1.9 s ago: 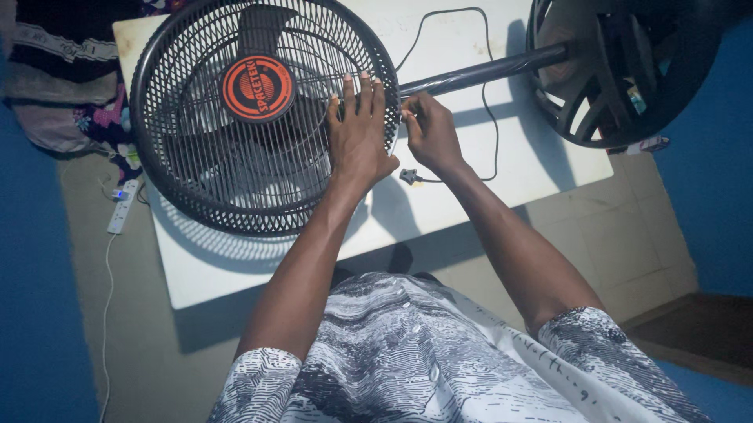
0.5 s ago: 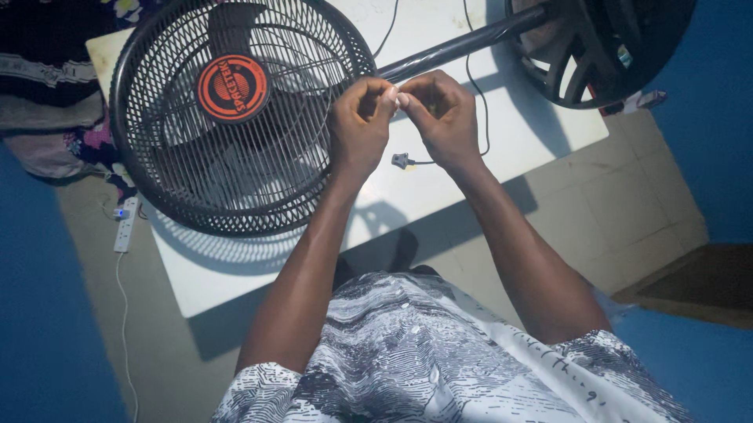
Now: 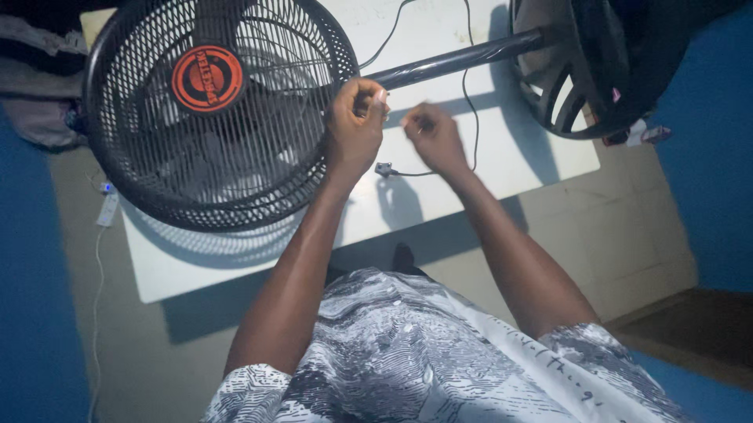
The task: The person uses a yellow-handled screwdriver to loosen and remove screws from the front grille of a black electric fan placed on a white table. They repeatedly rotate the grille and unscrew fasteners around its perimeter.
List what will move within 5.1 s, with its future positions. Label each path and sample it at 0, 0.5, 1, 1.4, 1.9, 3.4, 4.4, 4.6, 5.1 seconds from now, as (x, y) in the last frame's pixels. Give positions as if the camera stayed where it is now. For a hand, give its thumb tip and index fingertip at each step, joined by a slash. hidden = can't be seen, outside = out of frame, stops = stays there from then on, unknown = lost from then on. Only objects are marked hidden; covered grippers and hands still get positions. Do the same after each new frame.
yellow-handled screwdriver: hidden hidden hidden hidden (504, 125) (452, 158) (473, 152) (479, 152) (489, 150)
black power plug with cord: (385, 170) (384, 161) (419, 149) (484, 143) hidden (469, 148) stops
left hand: (382, 92)/(381, 96) (399, 102)/(397, 101) (424, 109)/(421, 110) (434, 114)/(431, 115) (452, 112)/(449, 114) (428, 125)/(434, 107) (428, 119)/(430, 93) (427, 120)/(430, 94) (418, 124)/(418, 98)
right hand: (401, 122)/(406, 120) (385, 164)/(382, 155) (425, 154)/(421, 152) (493, 145)/(493, 143) (485, 119)/(487, 117) (452, 159)/(453, 159) (470, 152)/(471, 148) (477, 153)/(477, 148) (487, 145)/(479, 138)

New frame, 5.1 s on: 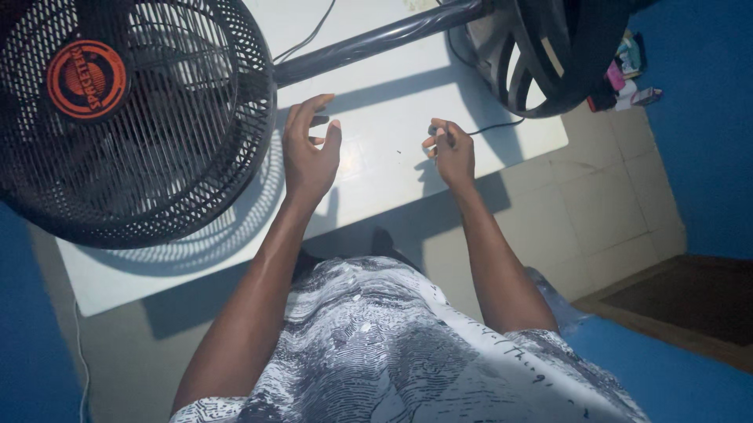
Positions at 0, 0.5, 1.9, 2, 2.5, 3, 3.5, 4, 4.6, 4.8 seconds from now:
yellow-handled screwdriver: (442, 136) (434, 108) (199, 120) (189, 130) (179, 136) (205, 108) (178, 129) (181, 158) (165, 184) (163, 185)
left hand: (335, 126)/(332, 96) (299, 130)/(291, 97) (97, 186)/(66, 140) (91, 189)/(63, 143) (76, 181)/(48, 140) (111, 182)/(80, 144) (151, 217)/(119, 151) (144, 217)/(121, 146) stops
right hand: (439, 131)/(432, 122) (429, 111)/(427, 106) (176, 116)/(190, 114) (165, 125)/(179, 126) (158, 134)/(169, 139) (190, 110)/(195, 106) (165, 133)/(173, 127) (167, 159)/(175, 154) (154, 189)/(161, 183) (152, 191)/(158, 184)

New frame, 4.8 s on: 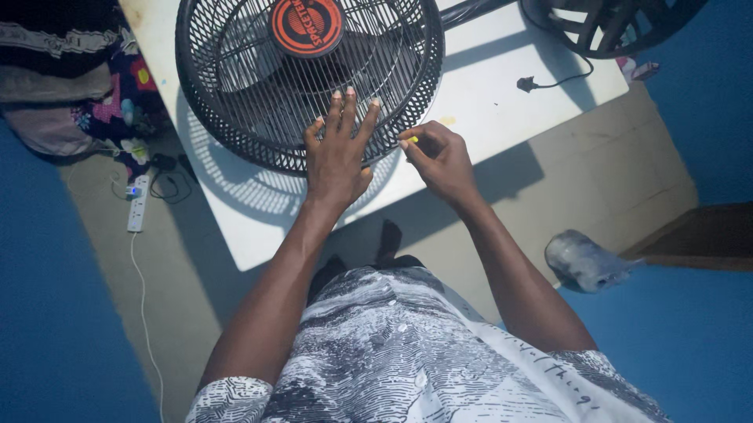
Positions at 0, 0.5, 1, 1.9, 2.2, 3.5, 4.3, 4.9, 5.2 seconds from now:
right hand: (402, 145)/(402, 140) (399, 148)/(397, 141) (383, 134)/(393, 141) (394, 145)/(385, 122) (387, 137)/(394, 123) (388, 131)/(398, 123) (385, 132)/(395, 116) (400, 147)/(388, 116) (388, 133)/(396, 111)

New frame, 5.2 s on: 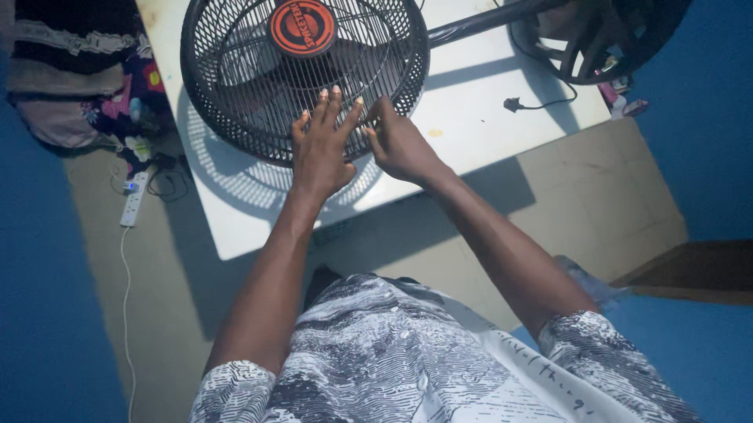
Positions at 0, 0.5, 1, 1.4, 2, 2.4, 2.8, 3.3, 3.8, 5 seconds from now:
right hand: (367, 131)/(375, 112) (371, 123)/(381, 136) (383, 117)/(395, 112) (386, 121)/(393, 142) (370, 127)/(387, 126) (372, 113)/(386, 124) (376, 125)/(389, 124) (377, 111)/(391, 132) (374, 125)/(388, 128) (374, 126)/(388, 126)

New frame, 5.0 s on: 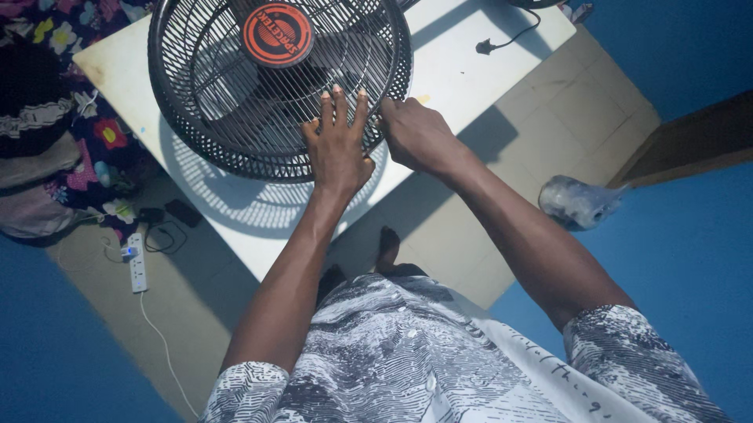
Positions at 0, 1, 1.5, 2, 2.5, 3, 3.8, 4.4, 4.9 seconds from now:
right hand: (380, 123)/(393, 119) (381, 120)/(387, 105) (385, 117)/(391, 107) (390, 124)/(392, 108) (383, 122)/(385, 105) (388, 112)/(395, 104) (386, 124)/(388, 109) (396, 137)/(383, 108) (385, 125)/(385, 105)

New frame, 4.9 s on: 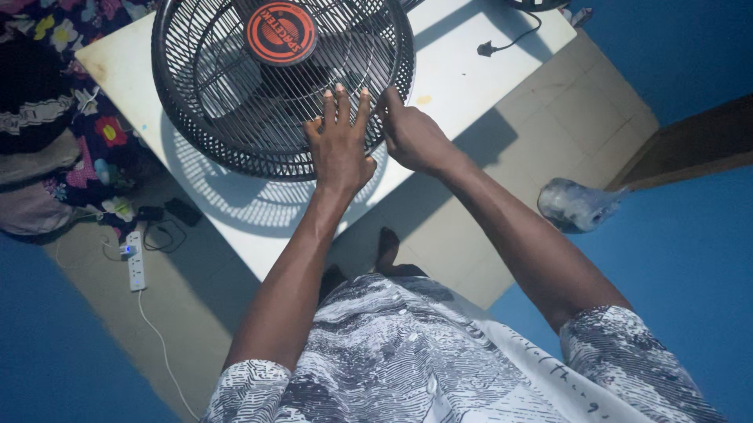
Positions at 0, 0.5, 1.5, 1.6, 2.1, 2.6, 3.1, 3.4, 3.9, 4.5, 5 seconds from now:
yellow-handled screwdriver: hidden hidden hidden hidden (403, 132) (406, 137) (408, 142) (409, 145) (407, 147) (403, 151) (398, 153)
left hand: (364, 159)/(365, 92) (363, 158)/(365, 92) (386, 153)/(376, 132) (394, 166)/(387, 159) (377, 163)/(383, 163) stops
right hand: (385, 122)/(385, 100) (383, 119)/(391, 106) (392, 121)/(398, 117) (394, 121)/(399, 116) (398, 136)/(404, 128) (405, 134)/(407, 123) (397, 147)/(393, 130) (406, 142)/(406, 136) (410, 143)/(407, 140) (401, 159)/(405, 149) (387, 154)/(391, 149)

